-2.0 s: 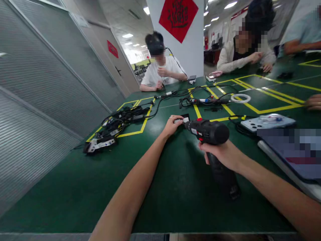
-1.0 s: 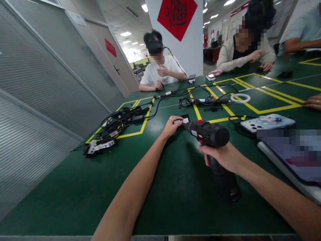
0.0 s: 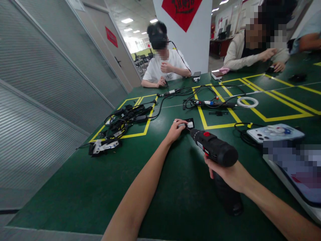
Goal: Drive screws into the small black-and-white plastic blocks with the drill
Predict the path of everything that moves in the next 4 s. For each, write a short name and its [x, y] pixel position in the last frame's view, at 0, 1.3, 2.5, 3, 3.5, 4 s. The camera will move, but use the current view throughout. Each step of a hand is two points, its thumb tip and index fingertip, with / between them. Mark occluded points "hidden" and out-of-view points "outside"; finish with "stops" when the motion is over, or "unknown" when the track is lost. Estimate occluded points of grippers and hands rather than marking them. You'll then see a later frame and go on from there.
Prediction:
black cordless drill: [218, 159] [217, 160] [197, 170] [199, 173] stops
left hand: [184, 126]/[188, 124] [186, 126]/[188, 124] [189, 131]/[190, 122] [191, 134]/[192, 125] [195, 137]/[199, 130] [193, 137]/[192, 123]
right hand: [205, 161]/[205, 164] [206, 164]/[205, 163] [188, 181]/[195, 148] [191, 133]/[196, 116] [196, 135]/[194, 122] [197, 135]/[191, 132]

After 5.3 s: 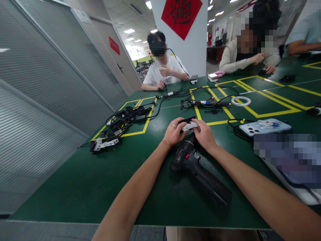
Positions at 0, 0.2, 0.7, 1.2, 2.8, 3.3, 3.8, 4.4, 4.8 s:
black plastic block: [188, 122] [187, 122] [134, 140] [104, 173] [108, 173] [108, 179] [124, 171] stops
white plastic piece: [189, 127] [189, 128] [192, 120] [182, 133] [105, 166] [109, 168] [110, 167] [110, 167] [107, 168]
left hand: [187, 131]/[187, 124] [188, 134]/[186, 123] [136, 141]/[132, 138] [107, 170]/[89, 164] [106, 164]/[101, 165] [109, 167]/[106, 169] [118, 157]/[106, 153] [180, 148]/[185, 137] [124, 157]/[117, 152]
right hand: [195, 128]/[191, 119] [194, 128]/[189, 123] [193, 126]/[193, 123] [184, 136]/[184, 134] [181, 143]/[176, 141] [181, 143]/[176, 142] [181, 144]/[173, 141] [178, 141]/[175, 128] [173, 147]/[171, 133]

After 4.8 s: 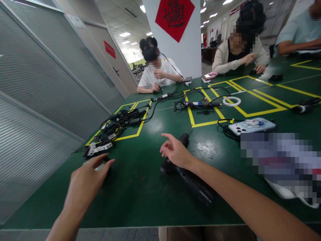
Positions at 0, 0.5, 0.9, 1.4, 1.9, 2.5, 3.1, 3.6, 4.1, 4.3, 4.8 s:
black plastic block: [106, 167] [106, 167] [106, 167] [100, 179] [102, 178] [98, 178] [99, 178] [99, 177] [101, 178] [105, 175] [159, 137]
white plastic piece: [96, 173] [97, 173] [98, 173] [98, 172] [99, 172] [98, 172] [99, 172] [99, 172] [101, 171] [104, 169] [161, 140]
left hand: [115, 161]/[109, 156] [99, 171]/[94, 171] unknown
right hand: [162, 149]/[161, 136] [163, 148]/[158, 142] [163, 148]/[157, 145] stops

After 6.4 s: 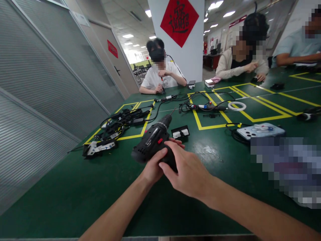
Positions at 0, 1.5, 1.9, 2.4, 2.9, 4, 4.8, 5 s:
black cordless drill: [163, 147] [155, 148] [155, 149] [156, 148] [164, 153] [168, 159] stops
black plastic block: [180, 132] [181, 133] [181, 132] [181, 132] [185, 126] stops
white plastic piece: [181, 134] [181, 135] [181, 135] [181, 134] [185, 129] stops
left hand: [165, 148]/[173, 141] [162, 147]/[164, 139] [163, 148]/[165, 140] [164, 148]/[166, 140] [173, 161]/[178, 147] [176, 163]/[179, 155] stops
right hand: [166, 163]/[165, 143] [186, 137]/[181, 132] [186, 138]/[180, 132] [184, 134]/[180, 132] [186, 128]/[185, 124] stops

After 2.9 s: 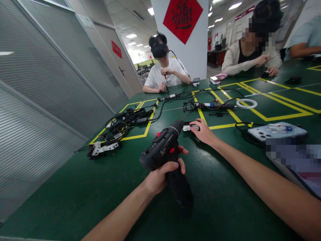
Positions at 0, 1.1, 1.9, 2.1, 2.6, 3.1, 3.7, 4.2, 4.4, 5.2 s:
black cordless drill: [169, 157] [173, 162] [173, 162] [173, 162] [173, 162] [173, 161] [173, 162] [175, 161] [175, 161] [176, 147]
black plastic block: [190, 126] [190, 126] [189, 125] [189, 124] [189, 125] [189, 125] [189, 124] [189, 124] [189, 124] [188, 119]
white plastic piece: [190, 129] [190, 128] [189, 127] [190, 128] [190, 128] [190, 128] [190, 127] [189, 127] [190, 127] [189, 122]
left hand: [178, 166]/[183, 150] [181, 168]/[185, 158] [182, 170]/[186, 159] [182, 170]/[186, 159] [181, 171]/[186, 160] [182, 170]/[186, 163] [182, 171]/[186, 163] [185, 168]/[188, 165] [187, 169]/[190, 165] [187, 151]/[187, 147]

